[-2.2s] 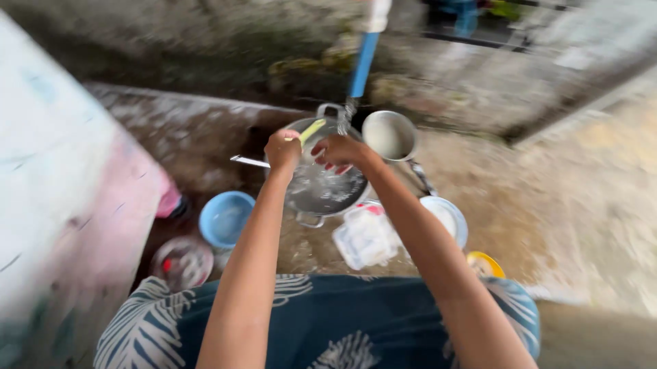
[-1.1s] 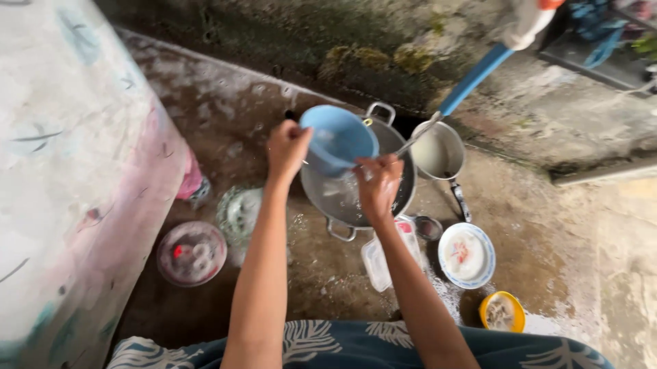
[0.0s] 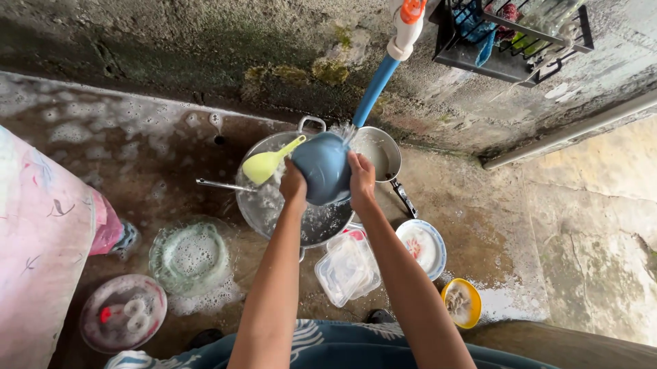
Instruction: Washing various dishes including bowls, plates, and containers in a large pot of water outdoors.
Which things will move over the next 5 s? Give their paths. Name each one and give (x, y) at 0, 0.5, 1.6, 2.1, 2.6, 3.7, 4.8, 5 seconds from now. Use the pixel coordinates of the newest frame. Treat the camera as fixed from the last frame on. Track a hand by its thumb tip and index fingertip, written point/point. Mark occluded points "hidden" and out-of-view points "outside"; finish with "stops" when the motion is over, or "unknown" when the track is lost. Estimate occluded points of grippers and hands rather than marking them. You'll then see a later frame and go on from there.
blue plastic bowl: (323, 167) (327, 149) (317, 178) (325, 145) (327, 149) (312, 178) (355, 169) (407, 163)
left hand: (289, 156)/(297, 164) (295, 146)/(303, 142) (306, 172)/(284, 171) (321, 182)/(319, 178) (317, 169)/(292, 129) (294, 175)/(284, 149) (318, 170)/(315, 171) (343, 174)/(347, 172)
right hand: (352, 152)/(347, 154) (329, 155)/(344, 154) (340, 183)/(336, 184) (351, 160)/(338, 132) (336, 168)/(342, 162) (337, 188)/(337, 195) (348, 176)/(373, 147) (369, 185)/(403, 144)

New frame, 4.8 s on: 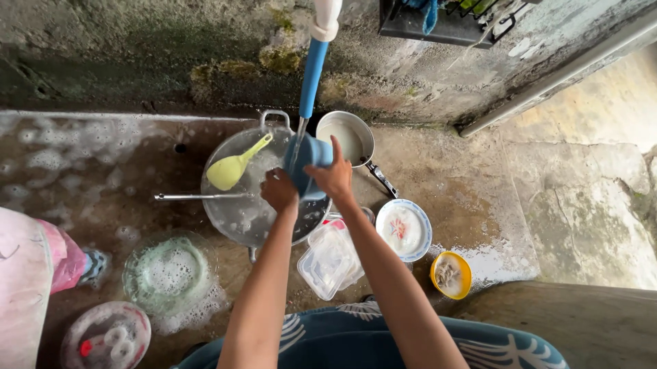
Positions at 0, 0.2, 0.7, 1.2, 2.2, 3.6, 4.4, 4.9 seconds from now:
blue plastic bowl: (307, 164) (339, 152) outside outside outside hidden hidden hidden
left hand: (279, 167)/(277, 168) (305, 167)/(309, 164) (651, 149)/(651, 127) outside outside (249, 159)/(259, 158) (153, 305)/(136, 313) (165, 308)/(137, 319)
right hand: (305, 171)/(328, 136) (326, 177)/(351, 130) outside outside outside (335, 217)/(303, 200) (198, 271)/(211, 245) (205, 265)/(219, 254)

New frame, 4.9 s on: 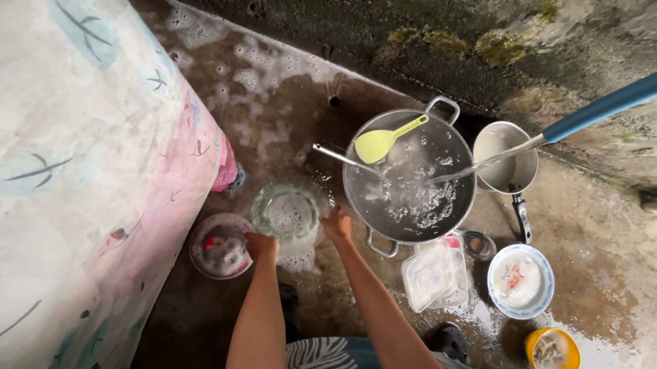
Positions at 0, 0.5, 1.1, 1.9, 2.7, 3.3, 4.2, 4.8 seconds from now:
green-tinted glass plate: (285, 214) (302, 196) (467, 161) (450, 163) (453, 143) (488, 149) (446, 146) (479, 154)
left hand: (276, 238)/(252, 236) (273, 205)/(263, 204) (428, 165)/(449, 161) (403, 153)/(421, 160) (474, 149)/(459, 126) (491, 179)/(493, 165) (399, 152)/(403, 160) (457, 139)/(451, 126)
right hand: (319, 217)/(333, 213) (348, 209)/(352, 207) (474, 166)/(486, 162) (476, 166)/(500, 147) (502, 149)/(504, 144) (511, 136)/(508, 137) (485, 141)/(477, 143) (464, 187)/(460, 169)

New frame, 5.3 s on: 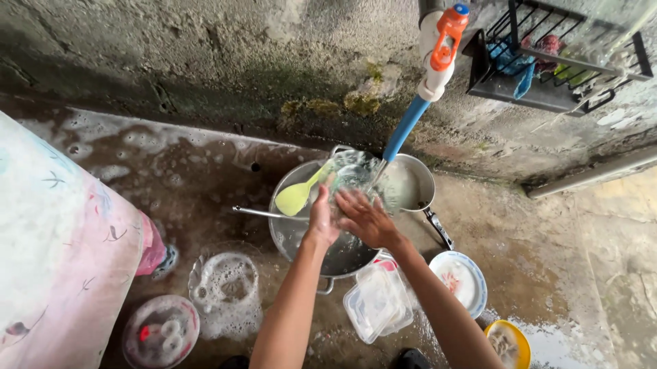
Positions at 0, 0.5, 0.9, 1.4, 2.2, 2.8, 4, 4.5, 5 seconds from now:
green-tinted glass plate: (359, 184) (342, 181) (337, 188) (376, 209) outside hidden hidden hidden hidden
left hand: (321, 185)/(339, 178) (304, 187)/(318, 174) (317, 197)/(316, 208) (342, 218)/(338, 215) outside unknown
right hand: (342, 213)/(345, 185) (363, 196)/(370, 174) (361, 173)/(368, 167) (400, 198)/(404, 182) outside unknown

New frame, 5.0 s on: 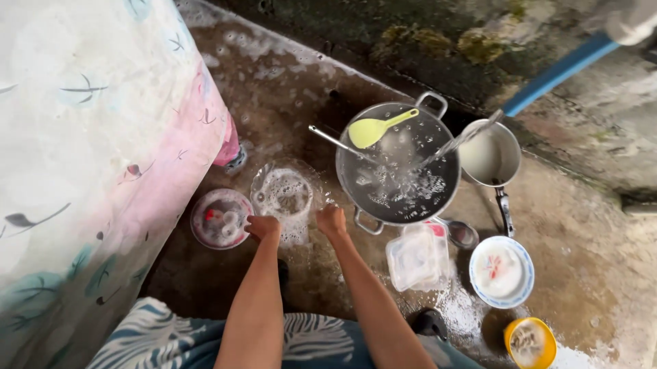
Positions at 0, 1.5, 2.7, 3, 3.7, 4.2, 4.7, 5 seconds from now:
clear glass plate: (284, 192) (442, 172) (442, 152) (432, 141) (430, 158) (431, 150) (448, 134) (453, 147)
left hand: (269, 218)/(253, 220) (412, 167)/(433, 165) (400, 144)/(411, 142) (433, 156)/(418, 139) (428, 145)/(432, 152) (382, 146)/(399, 156) (438, 148)/(416, 132) (445, 116)/(436, 109)
right hand: (313, 211)/(323, 211) (445, 175)/(451, 170) (473, 165)/(502, 149) (477, 143)/(476, 133) (458, 131)/(449, 126) (477, 150)/(495, 137) (471, 141)/(468, 144) (472, 156)/(468, 159)

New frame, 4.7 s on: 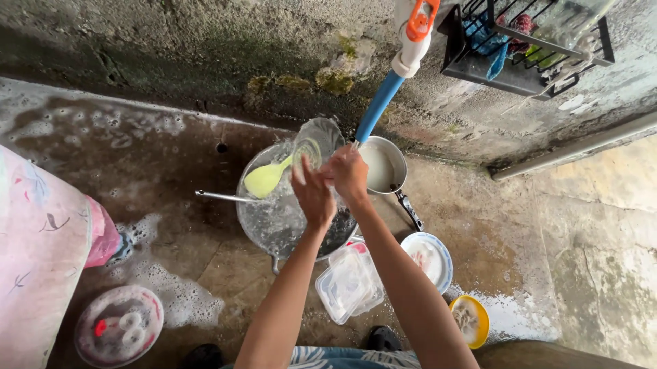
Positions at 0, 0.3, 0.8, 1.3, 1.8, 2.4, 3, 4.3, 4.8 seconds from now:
clear glass plate: (318, 156) (324, 166) (323, 178) (327, 174) (311, 180) (360, 189) hidden hidden hidden
left hand: (312, 171)/(292, 161) (305, 142)/(302, 137) (285, 173)/(296, 166) (287, 171)/(300, 163) (283, 181)/(288, 177) (339, 203)/(329, 186) outside outside outside
right hand: (337, 157)/(336, 160) (340, 170)/(338, 173) (333, 203)/(331, 183) (324, 189)/(330, 162) (337, 172)/(353, 152) (382, 177)/(388, 165) outside unknown

